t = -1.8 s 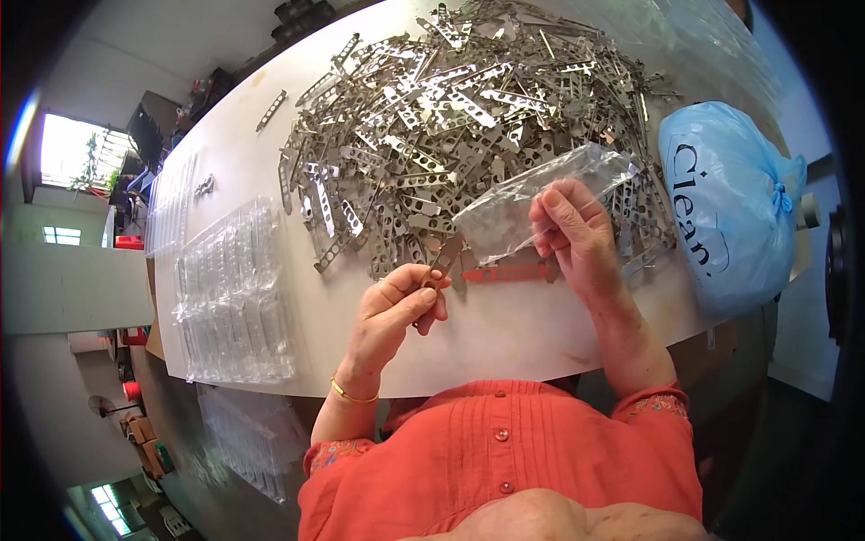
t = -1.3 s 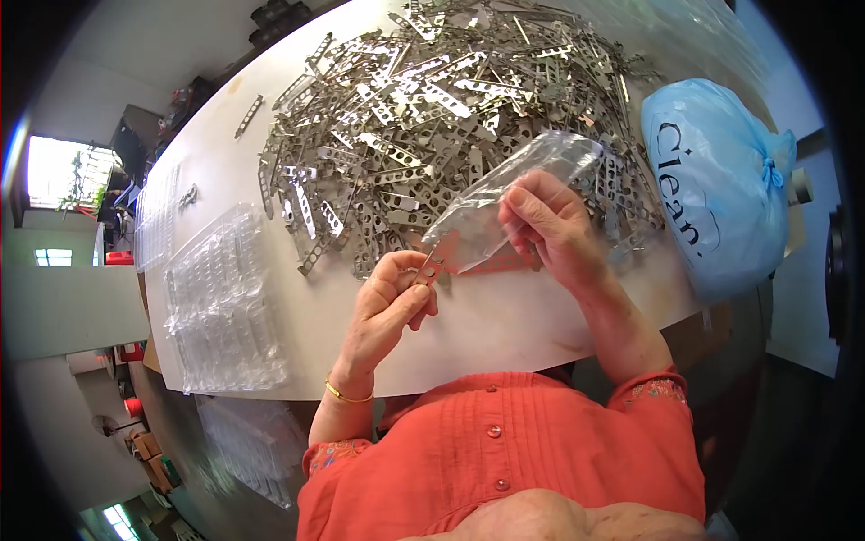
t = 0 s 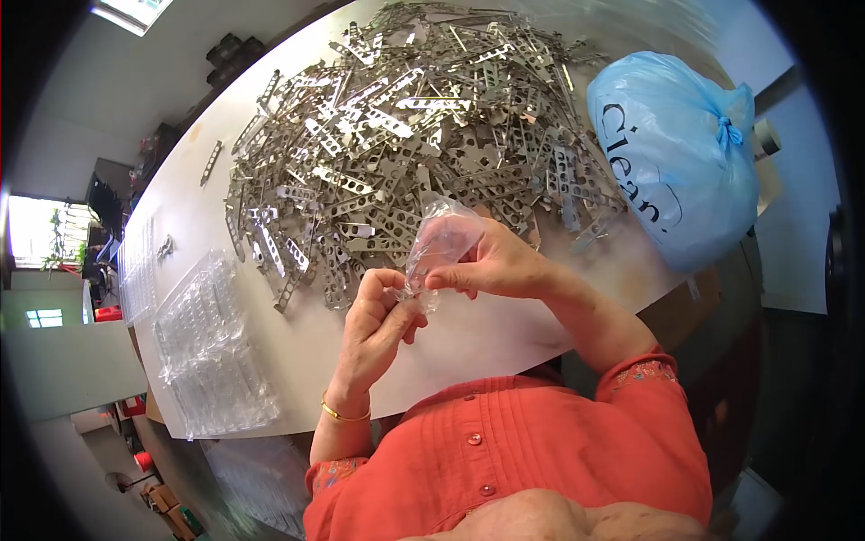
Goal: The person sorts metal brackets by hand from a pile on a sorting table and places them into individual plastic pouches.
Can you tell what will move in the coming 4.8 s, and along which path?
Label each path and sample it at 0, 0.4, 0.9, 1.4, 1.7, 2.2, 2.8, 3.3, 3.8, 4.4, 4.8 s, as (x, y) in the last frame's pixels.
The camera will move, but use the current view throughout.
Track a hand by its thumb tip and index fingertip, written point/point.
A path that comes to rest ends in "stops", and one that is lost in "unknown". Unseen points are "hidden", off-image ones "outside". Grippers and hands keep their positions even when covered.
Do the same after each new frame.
perforated metal bracket: (416, 281) (424, 292) (424, 281) (424, 269) (422, 264) (423, 264) (425, 276) (424, 275) (421, 257) (421, 240) (417, 245)
clear plastic pouch: (441, 241) (447, 281) (434, 274) (430, 266) (426, 266) (426, 267) (425, 278) (422, 281) (418, 270) (414, 257) (415, 259)
left hand: (416, 298)/(411, 286) (430, 311)/(427, 276) (416, 305)/(417, 285) (419, 297)/(415, 274) (423, 292)/(417, 269) (421, 293)/(418, 274) (397, 293)/(401, 284) (393, 295)/(396, 290) (377, 299)/(381, 298) (353, 288)/(359, 287) (344, 285)/(354, 285)
right hand: (433, 283)/(426, 256) (437, 327)/(403, 277) (433, 311)/(409, 257) (431, 270)/(424, 260) (432, 260)/(421, 253) (428, 267)/(432, 268) (438, 244)/(440, 252) (439, 241)/(438, 248) (442, 230)/(441, 237) (458, 218)/(454, 220) (451, 227)/(449, 230)

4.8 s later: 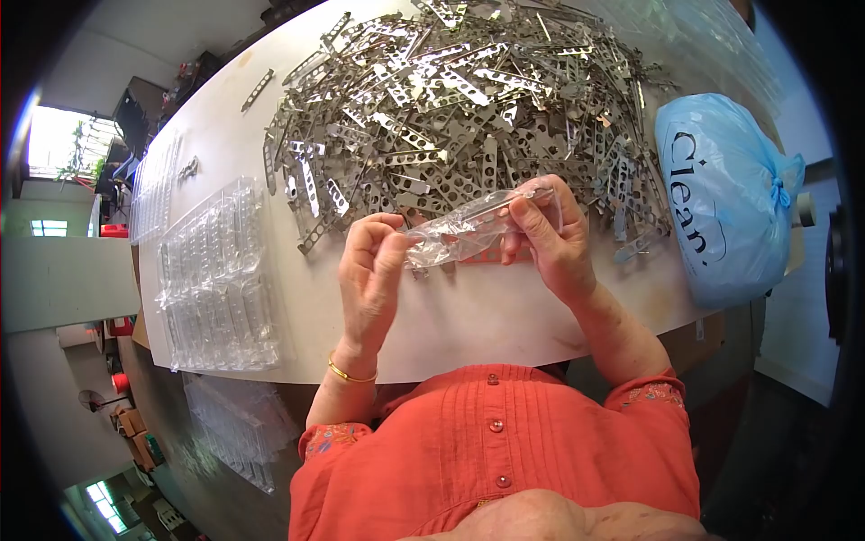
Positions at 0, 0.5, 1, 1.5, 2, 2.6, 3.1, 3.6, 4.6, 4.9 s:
perforated metal bracket: (484, 212) (483, 214) (484, 233) (479, 238) (482, 234) (474, 252) (268, 269) (157, 329) (173, 316) hidden
clear plastic pouch: (478, 226) (480, 222) (490, 233) (488, 241) (488, 236) (460, 263) (263, 270) (162, 325) (176, 312) (151, 318)
left hand: (395, 236)/(404, 239) (412, 255)/(410, 262) (463, 257)/(461, 250) (454, 262)/(452, 257) (462, 267)/(462, 265) (453, 274)/(449, 266) (264, 290)/(259, 287) (165, 343)/(164, 346) (180, 339)/(181, 333) (168, 314)/(166, 313)
right hand: (524, 203)/(520, 205) (528, 199)/(524, 201) (499, 233)/(498, 224) (516, 212)/(509, 205) (521, 208)/(516, 197) (480, 251)/(483, 237) (477, 265)/(471, 225) (478, 249)/(472, 220) (477, 248)/(471, 223) (466, 270)/(460, 254)

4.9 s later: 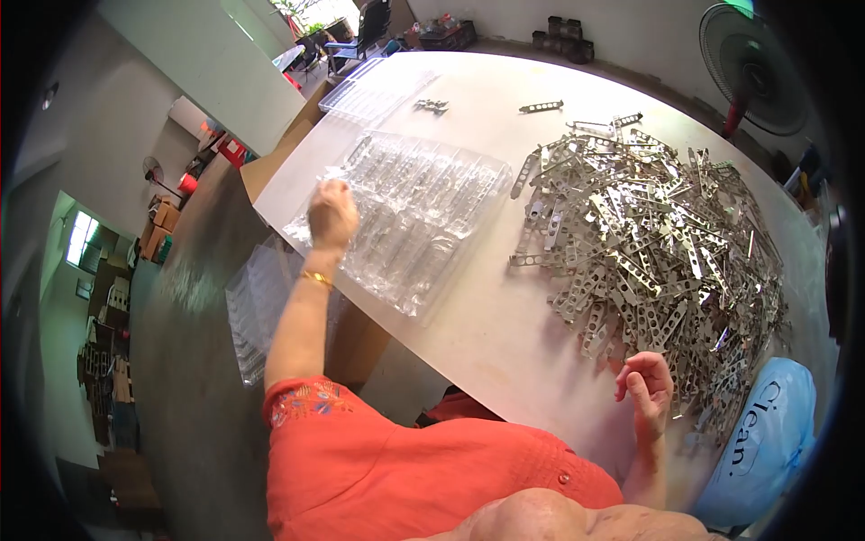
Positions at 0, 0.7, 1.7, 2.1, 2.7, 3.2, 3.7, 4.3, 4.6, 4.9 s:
perforated metal bracket: (527, 260) (527, 260) (527, 260) (527, 260) (536, 258) (544, 260) (569, 324) (598, 350) (600, 353) (597, 359)
left hand: (348, 191)/(346, 188) (528, 378)/(505, 385) (529, 367)/(514, 375) (529, 366)/(514, 374) (531, 275)/(536, 259) (532, 276)/(528, 273) (575, 321)/(580, 331) (599, 348)/(607, 353) (600, 348)/(608, 353) (595, 374)/(600, 377)
right hand: (634, 375)/(635, 362) (568, 415)/(587, 427) (563, 433)/(584, 436) (564, 435)/(587, 440) (566, 434)/(589, 441) (566, 435)/(588, 440) (568, 432)/(593, 439) (570, 431)/(594, 438) (571, 433)/(595, 438) (597, 416)/(605, 413)

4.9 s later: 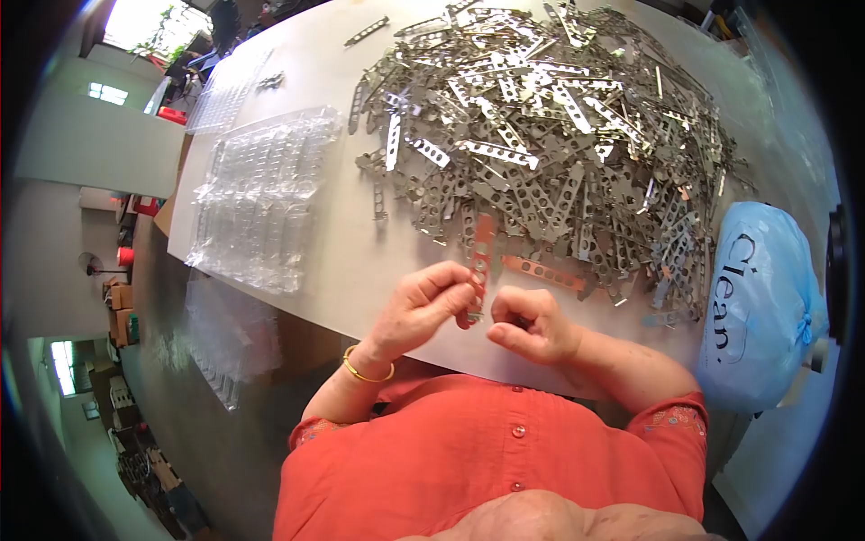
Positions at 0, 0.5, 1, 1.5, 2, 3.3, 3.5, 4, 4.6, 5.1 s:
perforated metal bracket: (478, 268) (503, 290) (501, 292) (500, 295) (498, 296) (505, 284) (506, 283) (509, 277) (507, 284) (507, 286)
perforated metal bracket: (392, 142) (392, 142) (392, 142) (395, 135) (378, 154) (489, 280) (491, 278) (492, 277) (490, 283) (491, 284)
left hand: (469, 289)/(479, 291) (491, 313)/(494, 316) (384, 168)/(384, 184) (394, 151)/(388, 167) (365, 167)/(361, 179) (490, 230)/(497, 231) (495, 233)/(500, 228) (490, 258)/(492, 266) stops
right hand: (492, 336)/(506, 329) (502, 307)/(506, 300) (501, 302)/(507, 294) (497, 304)/(503, 301) (497, 306)/(502, 302) (501, 291)/(505, 285) (501, 290)/(505, 280) (506, 275)/(509, 276) stops

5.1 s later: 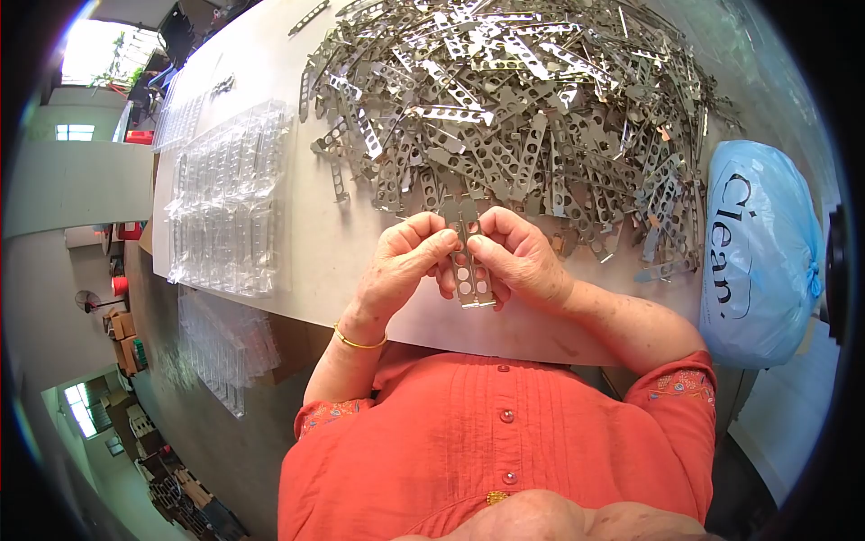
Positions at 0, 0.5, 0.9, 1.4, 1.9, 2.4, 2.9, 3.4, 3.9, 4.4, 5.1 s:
perforated metal bracket: (477, 254) (476, 253) (475, 252) (466, 267) (464, 262) (475, 252) stops
left hand: (451, 233)/(457, 242) (452, 234)/(457, 245) (443, 234)/(448, 246) (458, 247)/(464, 255) (459, 243)/(459, 254) (445, 241)/(433, 209) (455, 245)/(448, 212) stops

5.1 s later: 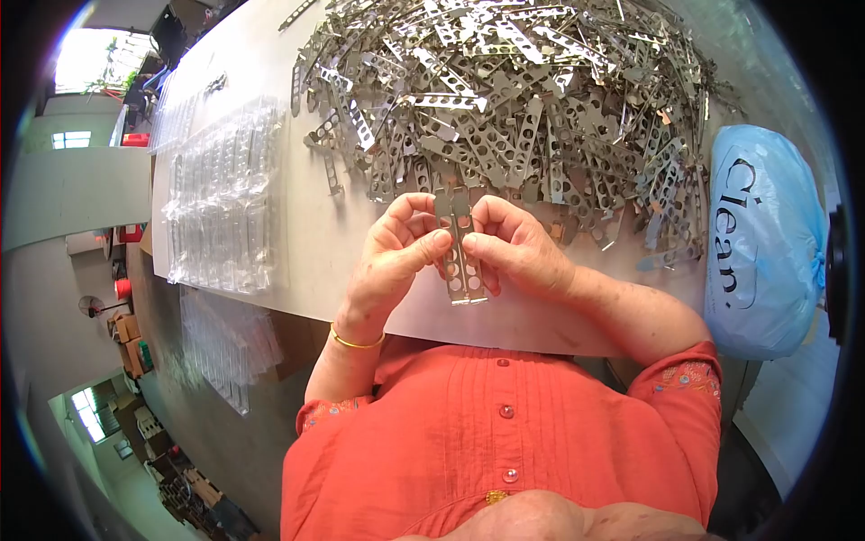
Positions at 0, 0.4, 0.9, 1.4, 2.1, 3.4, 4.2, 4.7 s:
perforated metal bracket: (468, 245) (468, 245) (468, 246) (467, 246) (465, 246) (462, 269) (463, 261) (464, 250)
perforated metal bracket: (450, 246) (451, 247) (452, 247) (451, 247) (444, 249) (449, 272) (440, 260) (445, 255)
left hand: (448, 231)/(447, 205) (447, 234)/(446, 203) (450, 232)/(447, 204) (449, 233)/(446, 205) (439, 235)/(438, 204) (452, 234)/(450, 232) (447, 225)/(441, 226) (449, 228)/(435, 225)

